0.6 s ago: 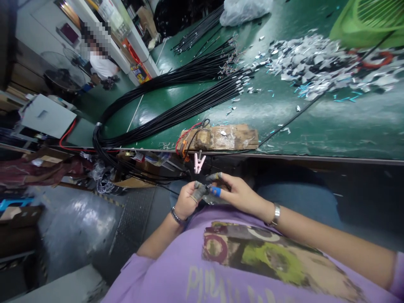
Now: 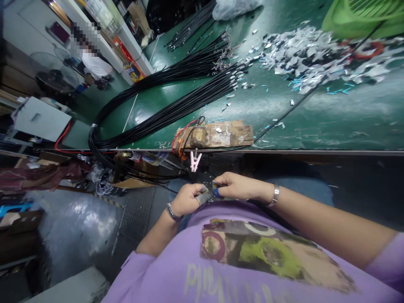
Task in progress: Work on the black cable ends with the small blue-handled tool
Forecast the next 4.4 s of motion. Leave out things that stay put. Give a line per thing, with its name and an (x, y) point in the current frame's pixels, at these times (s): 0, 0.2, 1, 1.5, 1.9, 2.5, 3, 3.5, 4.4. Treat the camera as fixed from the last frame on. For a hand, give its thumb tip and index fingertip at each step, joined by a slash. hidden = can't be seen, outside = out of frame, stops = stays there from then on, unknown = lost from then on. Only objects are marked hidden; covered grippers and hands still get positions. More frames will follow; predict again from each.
small dark hand tool: (216, 191) (216, 190) (215, 187) (225, 184) (223, 188) (221, 189) (221, 192) (219, 191) (217, 189)
left hand: (211, 196)/(206, 201) (215, 197)/(206, 200) (215, 198)/(205, 198) (208, 188)/(208, 189) (206, 190)/(208, 190) (205, 192)/(207, 193) (206, 190)/(208, 190) (205, 185)/(203, 189) (201, 193)/(204, 192)
right hand: (220, 193)/(222, 197) (217, 193)/(221, 197) (209, 190)/(217, 195) (220, 178)/(223, 185) (228, 186)/(226, 186) (226, 187)/(226, 189) (227, 189)/(225, 190) (223, 188)/(214, 181) (223, 186)/(221, 187)

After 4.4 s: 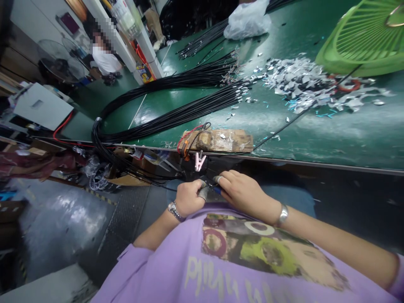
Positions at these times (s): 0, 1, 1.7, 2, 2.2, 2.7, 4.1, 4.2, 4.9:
small dark hand tool: (217, 189) (217, 188) (219, 182) (227, 189) (223, 197) (219, 196) (219, 197) (219, 197) (216, 181)
black cable with stripped end: (171, 189) (170, 188) (170, 180) (171, 179) (171, 180) (171, 181) (170, 180) (170, 180) (171, 184)
left hand: (201, 192)/(204, 191) (207, 189)/(205, 191) (212, 194)/(209, 197) (208, 191)/(207, 192) (206, 193)/(207, 192) (208, 196)/(207, 195) (210, 196)/(206, 198) (210, 196)/(205, 197) (203, 185)/(205, 183)
right hand: (222, 187)/(221, 188) (213, 187)/(215, 191) (217, 183)/(221, 186) (227, 189)/(221, 201) (219, 196)/(218, 208) (214, 198)/(221, 205) (215, 200)/(223, 204) (215, 199)/(223, 203) (209, 181)/(214, 184)

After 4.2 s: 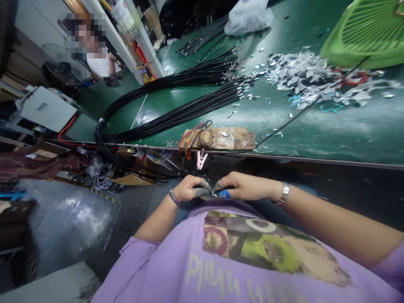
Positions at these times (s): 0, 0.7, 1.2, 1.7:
small dark hand tool: (222, 194) (218, 179) (219, 182) (222, 183)
black cable with stripped end: (172, 178) (173, 182) (172, 188) (172, 186)
left hand: (212, 193)/(208, 195) (205, 183)/(207, 181) (206, 177)/(202, 180) (203, 184)/(206, 183)
right hand: (217, 197)/(225, 201) (211, 179)/(216, 182) (213, 185)/(217, 189) (231, 186)/(223, 185)

